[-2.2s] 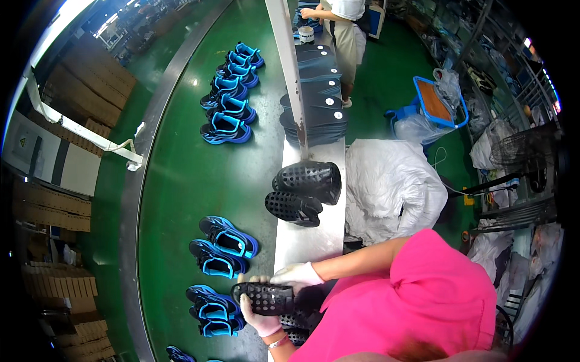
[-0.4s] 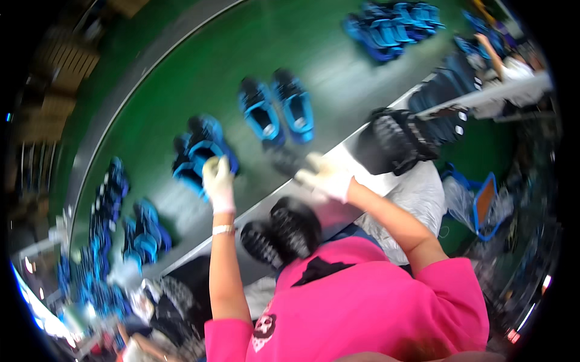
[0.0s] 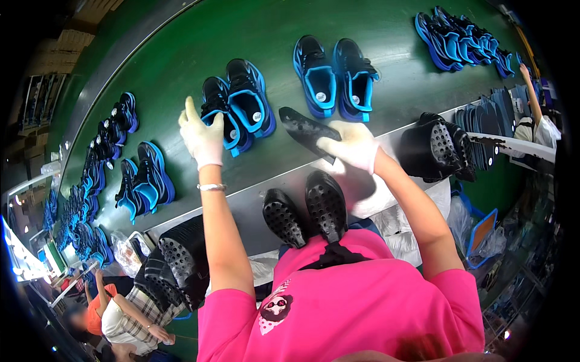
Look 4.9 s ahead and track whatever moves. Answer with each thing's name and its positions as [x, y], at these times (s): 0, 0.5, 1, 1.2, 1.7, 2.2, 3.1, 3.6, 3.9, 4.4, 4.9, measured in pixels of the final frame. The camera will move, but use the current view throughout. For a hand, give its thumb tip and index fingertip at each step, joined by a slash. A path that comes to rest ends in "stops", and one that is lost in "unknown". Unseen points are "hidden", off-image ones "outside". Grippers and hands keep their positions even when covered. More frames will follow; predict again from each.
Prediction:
black perforated shoe insert: [308, 132] [276, 125] [255, 132] [279, 139] [279, 106] hidden hidden hidden hidden hidden hidden
black and blue sneaker: [222, 113] [240, 123] [235, 119] [240, 120] stops
black and blue sneaker: [248, 96] [248, 96] [248, 96] [248, 96] [253, 90] [257, 82] [254, 86] [255, 82] [255, 85] [264, 88] [275, 91]
left hand: [217, 114]/[197, 101] [235, 108]/[228, 99] [243, 123]/[225, 107] [245, 121]/[230, 111] [250, 89]/[241, 74] [255, 84]/[250, 73] [287, 124]/[288, 128] [288, 121]/[287, 127] [290, 119]/[284, 123] [300, 126]/[296, 124] [303, 140]/[295, 131]
right hand: [321, 143]/[328, 143] [291, 129]/[302, 129] [271, 137]/[289, 131] [292, 146]/[308, 139] [291, 109]/[306, 107] [260, 98]/[264, 99] [258, 97]/[256, 94] [266, 95]/[266, 92] [275, 91]/[274, 89] [276, 98]/[277, 98] [332, 80]/[325, 81]

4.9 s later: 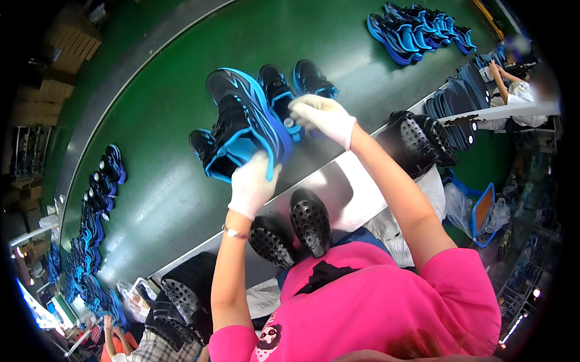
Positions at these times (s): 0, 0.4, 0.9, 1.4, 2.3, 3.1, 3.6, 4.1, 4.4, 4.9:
black and blue sneaker: [246, 125] [358, 117] [404, 98] [414, 96] [397, 84] [342, 96] [213, 127] [235, 132] stops
black and blue sneaker: [276, 95] [276, 95] [276, 95] [276, 95] [276, 95] [276, 95] [276, 95] [276, 95] [276, 95] [290, 107]
black and blue sneaker: [313, 83] [313, 83] [313, 83] [313, 83] [313, 83] [313, 83] [313, 83] [313, 83] [313, 83] [321, 92]
left hand: [279, 168]/[271, 161] [366, 195]/[366, 181] [408, 172]/[404, 159] [427, 166]/[424, 154] [410, 93]/[397, 19] [305, 92]/[276, 42] [196, 121]/[161, 126] [240, 131]/[204, 120] [246, 166]/[222, 151] [294, 266]/[276, 244]
right hand: [295, 106]/[290, 108] [375, 49]/[346, 51] [420, 55]/[396, 40] [427, 52]/[406, 38] [420, 60]/[407, 47] [369, 50]/[355, 36] [345, 103]/[333, 101] [344, 131]/[334, 126] [305, 144]/[300, 129] [315, 141]/[310, 131]

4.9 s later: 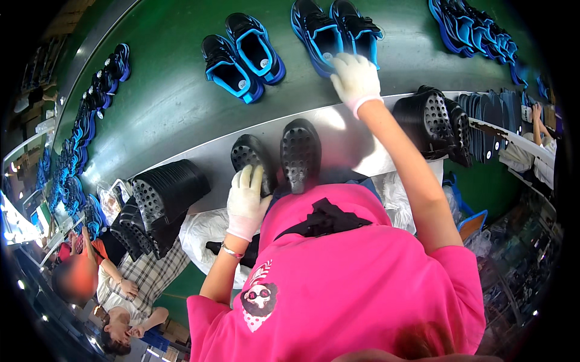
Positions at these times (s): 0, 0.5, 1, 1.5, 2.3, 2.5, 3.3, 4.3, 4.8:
black and blue sneaker: [318, 36] [318, 38] [318, 38] [318, 38] [318, 38] [318, 38] [318, 38] [308, 43] [308, 43]
black perforated shoe insert: [251, 163] [251, 163] [257, 165] [287, 130] [311, 105] [304, 98] [329, 96] [322, 96] [320, 96]
left hand: [270, 197]/[259, 168] [263, 196]/[261, 172] [260, 192]/[259, 172] [295, 151]/[289, 110] [316, 86]/[335, 67] [302, 75]/[314, 68] [300, 42]/[292, 12] [297, 21]/[289, 18] [296, 21]/[293, 15]
right hand: [333, 76]/[331, 65] [331, 127]/[329, 123] [358, 96]/[355, 91] [329, 119]/[314, 117] [339, 113]/[323, 111] [324, 131]/[325, 114] [338, 120]/[348, 120] [334, 119]/[341, 118] [332, 118]/[339, 116]

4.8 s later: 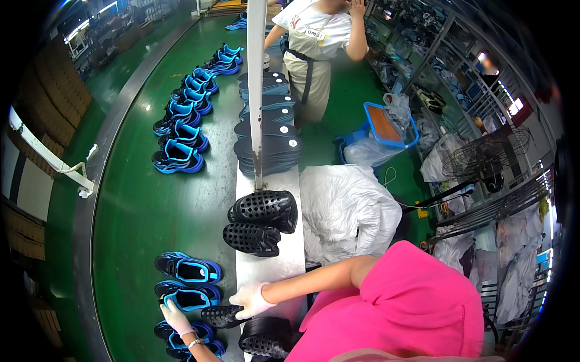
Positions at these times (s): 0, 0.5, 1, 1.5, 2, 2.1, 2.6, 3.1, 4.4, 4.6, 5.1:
black and blue sneaker: [188, 296] [188, 297] [191, 299] [194, 303] [192, 304] [194, 306] [187, 307] [186, 305] [186, 300] [187, 298] [188, 311]
black perforated shoe insert: [225, 316] [223, 316] [214, 314] [219, 309] [217, 305] [213, 305] hidden hidden hidden hidden hidden
left hand: [168, 299]/[163, 296] [169, 301]/[166, 300] [175, 305]/[168, 302] [179, 307]/[173, 305] [190, 305]/[180, 304] [190, 308]/[181, 307] [187, 306]/[178, 305] [195, 307]/[186, 311] [229, 293]/[224, 290] [226, 293]/[224, 292] [219, 310]/[213, 316]
right hand: [240, 316]/[243, 305] [239, 316]/[242, 305] [233, 317]/[238, 306] [225, 309]/[229, 298] [219, 305]/[227, 294] [215, 303]/[221, 289] [201, 305]/[206, 294] [200, 299]/[203, 293] [201, 301]/[202, 298] [201, 301]/[202, 299] [200, 282]/[203, 279]

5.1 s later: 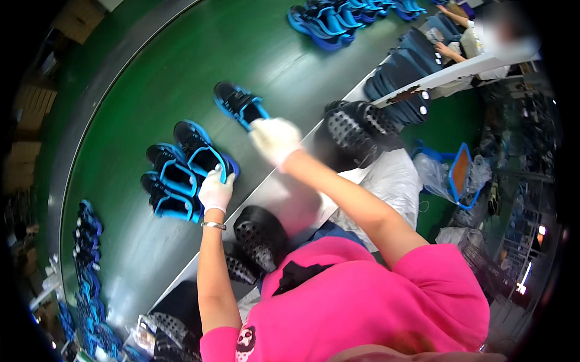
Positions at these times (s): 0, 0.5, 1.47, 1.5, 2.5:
black and blue sneaker: [205, 152] [186, 163] stops
black and blue sneaker: [242, 107] [232, 130] [235, 137] stops
black perforated shoe insert: [258, 241] [258, 241] [258, 241] [258, 241] [243, 240]
left hand: [234, 175]/[221, 175] [223, 211]/[208, 194] [261, 268]/[256, 244] [262, 269]/[256, 244] [240, 265]/[227, 238]
right hand: [254, 135]/[257, 135] [258, 157]/[250, 150] [256, 197]/[253, 187] [253, 186]/[249, 172] [324, 101]/[334, 60]

